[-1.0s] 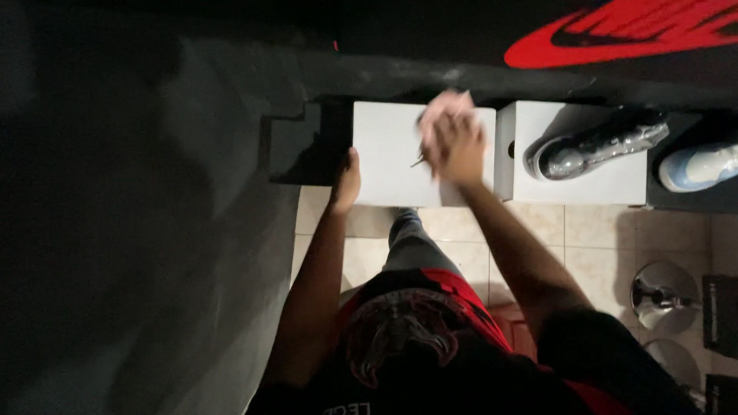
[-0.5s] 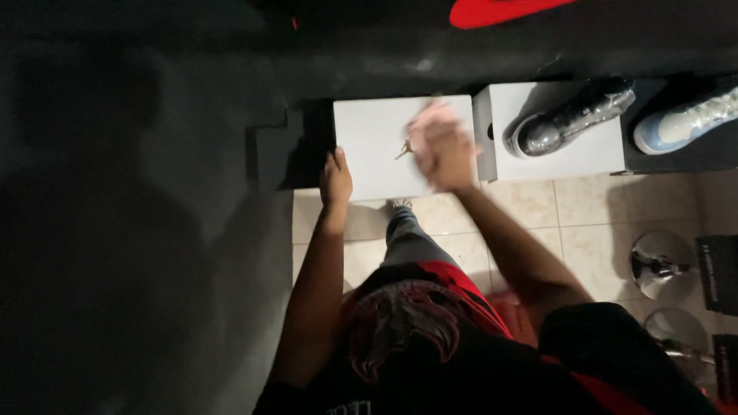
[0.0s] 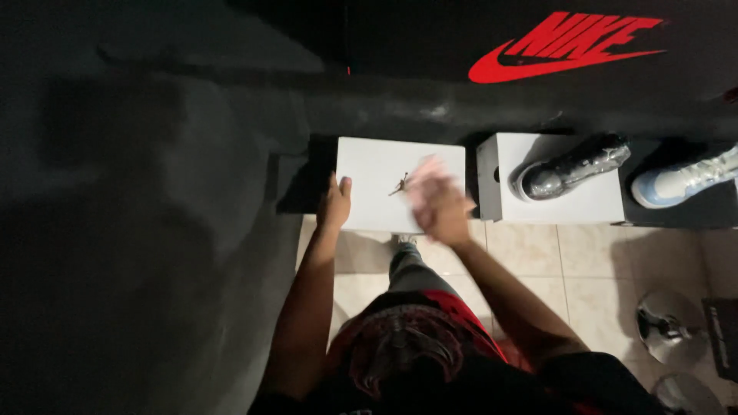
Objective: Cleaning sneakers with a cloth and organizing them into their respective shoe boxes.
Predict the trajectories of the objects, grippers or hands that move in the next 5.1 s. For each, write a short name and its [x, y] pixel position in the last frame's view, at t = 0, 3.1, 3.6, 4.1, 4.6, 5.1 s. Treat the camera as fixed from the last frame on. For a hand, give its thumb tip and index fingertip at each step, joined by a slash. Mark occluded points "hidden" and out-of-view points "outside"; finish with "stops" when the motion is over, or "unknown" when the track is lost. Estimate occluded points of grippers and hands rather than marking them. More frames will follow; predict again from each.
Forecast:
pink cloth: [429, 184] [435, 225] [359, 242] [375, 217] [317, 173] [319, 190]
left hand: [349, 183]/[333, 177] [357, 178]/[332, 177] [349, 174]/[328, 170] [391, 238]/[391, 220] [330, 178]/[316, 155] [314, 194]/[309, 176]
right hand: [410, 210]/[406, 194] [426, 225]/[424, 222] [345, 243]/[338, 250] [386, 205]/[379, 216] [393, 207]/[406, 171] [396, 206]/[405, 171]

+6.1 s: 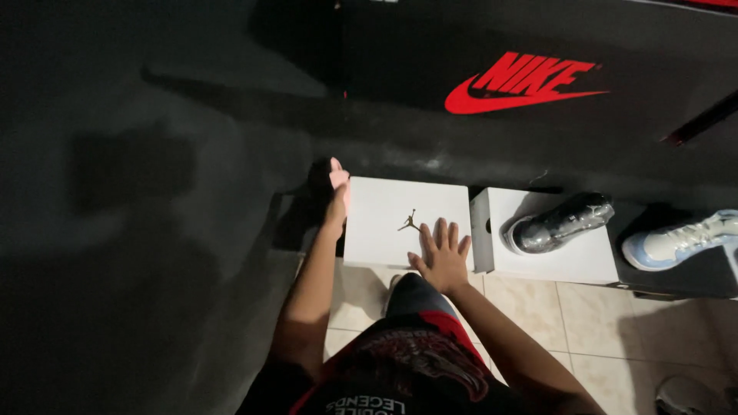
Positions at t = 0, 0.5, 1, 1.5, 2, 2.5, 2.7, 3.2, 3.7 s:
pink cloth: [338, 176] [334, 193] [431, 177] [417, 179] [371, 183] [412, 222] [451, 210] [484, 241] [487, 157]
white Jordan shoe box: [408, 222] [408, 222] [408, 222] [408, 222] [408, 222] [408, 222] [408, 222] [408, 222] [426, 204]
left hand: [346, 185]/[334, 165] [348, 198]/[342, 182] [453, 182]/[439, 183] [445, 185]/[437, 185] [409, 200]/[407, 185] [364, 211]/[355, 187] [353, 232]/[343, 209] [367, 216]/[355, 197] [352, 140]/[345, 141]
right hand: [407, 257]/[421, 225] [403, 258]/[416, 225] [403, 264]/[417, 231] [395, 266]/[409, 234] [410, 263]/[432, 228] [396, 254]/[392, 231] [437, 234]/[428, 219] [488, 257]/[489, 247] [475, 173]/[482, 172]

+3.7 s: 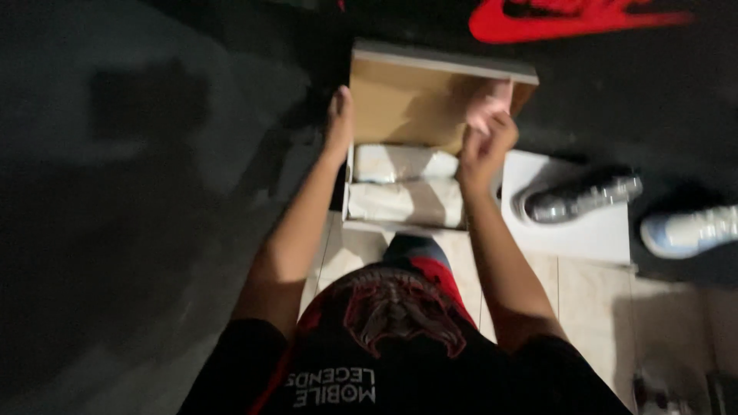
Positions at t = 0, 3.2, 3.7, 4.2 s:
pink cloth: [489, 107] [452, 120] [457, 123] [388, 83]
right hand: [475, 124]/[482, 123] [465, 126]/[467, 123] [479, 131]/[474, 121] [361, 102]/[355, 78]

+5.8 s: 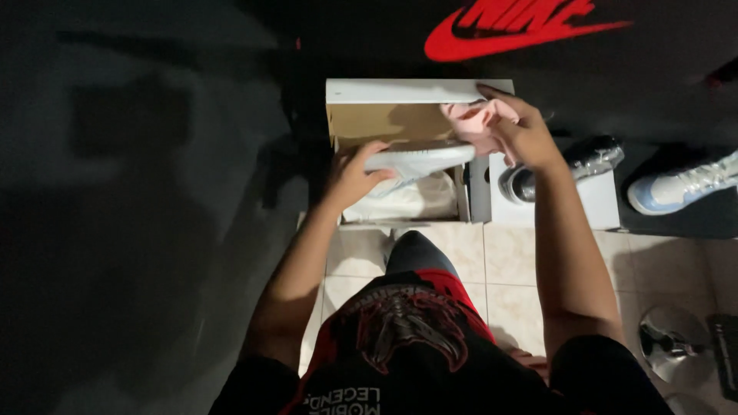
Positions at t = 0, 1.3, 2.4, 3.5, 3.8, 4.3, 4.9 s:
pink cloth: [479, 123] [419, 219] [508, 344] outside outside outside outside
white Jordan shoe box: [404, 161] [660, 361] stops
white sneaker with light blue laces: [409, 165] [400, 229] [508, 284] outside outside outside outside
left hand: [393, 173]/[383, 142] [371, 218]/[377, 206] [481, 269]/[493, 269] outside outside outside outside
right hand: [490, 125]/[477, 98] [410, 255]/[423, 218] [502, 359]/[526, 328] outside outside outside outside

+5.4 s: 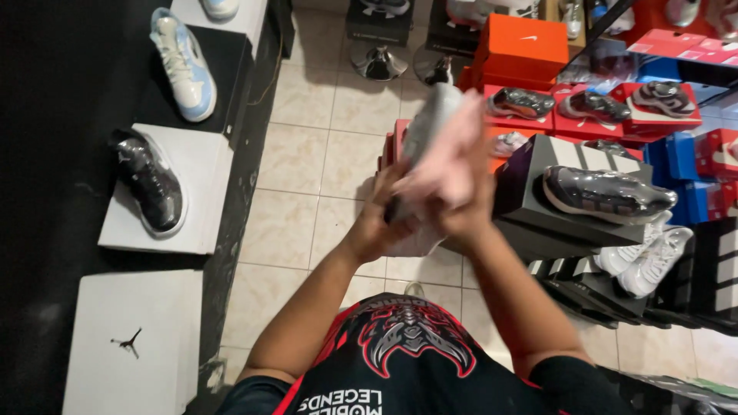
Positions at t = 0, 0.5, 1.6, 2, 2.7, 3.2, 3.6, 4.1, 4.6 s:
pink cloth: [447, 159] [427, 164] [377, 156] [371, 172] [411, 196] [383, 167] [426, 171] [423, 199] [408, 217]
white sneaker with light blue laces: [424, 167] [409, 187] [387, 173] [368, 173] [343, 154] [362, 179] [381, 196] [377, 195] [374, 203]
left hand: [420, 223]/[408, 158] [418, 219]/[416, 155] [363, 198]/[366, 157] [353, 218]/[348, 175] [314, 192]/[318, 143] [343, 221]/[337, 175] [360, 242]/[357, 182] [350, 236]/[349, 173] [340, 192]/[354, 164]
right hand: [431, 188]/[444, 136] [415, 210]/[414, 167] [387, 190]/[379, 106] [384, 197]/[375, 125] [396, 223]/[400, 190] [378, 181]/[379, 160] [424, 141]/[413, 143] [390, 168]/[417, 172] [404, 215]/[412, 167]

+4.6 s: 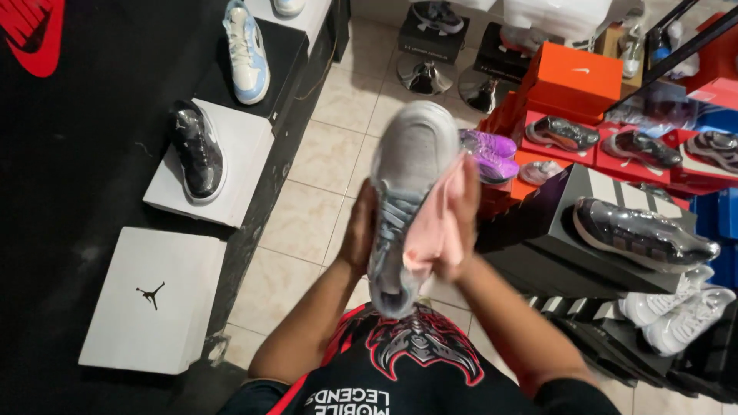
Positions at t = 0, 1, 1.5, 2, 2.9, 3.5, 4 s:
pink cloth: [439, 225] [395, 264] [432, 245] [471, 197] [463, 206] [405, 244] [357, 242]
white sneaker with light blue laces: [407, 205] [384, 170] [364, 155] [428, 207] [423, 199] [378, 214] [378, 244]
left hand: [376, 189]/[394, 165] [370, 164]/[397, 179] [335, 148]/[361, 131] [390, 193]/[398, 179] [380, 183]/[391, 173] [390, 235]/[374, 170] [360, 250]/[357, 192]
right hand: [435, 222]/[452, 176] [422, 316]/[393, 258] [422, 250]/[436, 246] [453, 236]/[485, 150] [464, 177]/[453, 171] [408, 253]/[422, 201] [373, 278]/[345, 233]

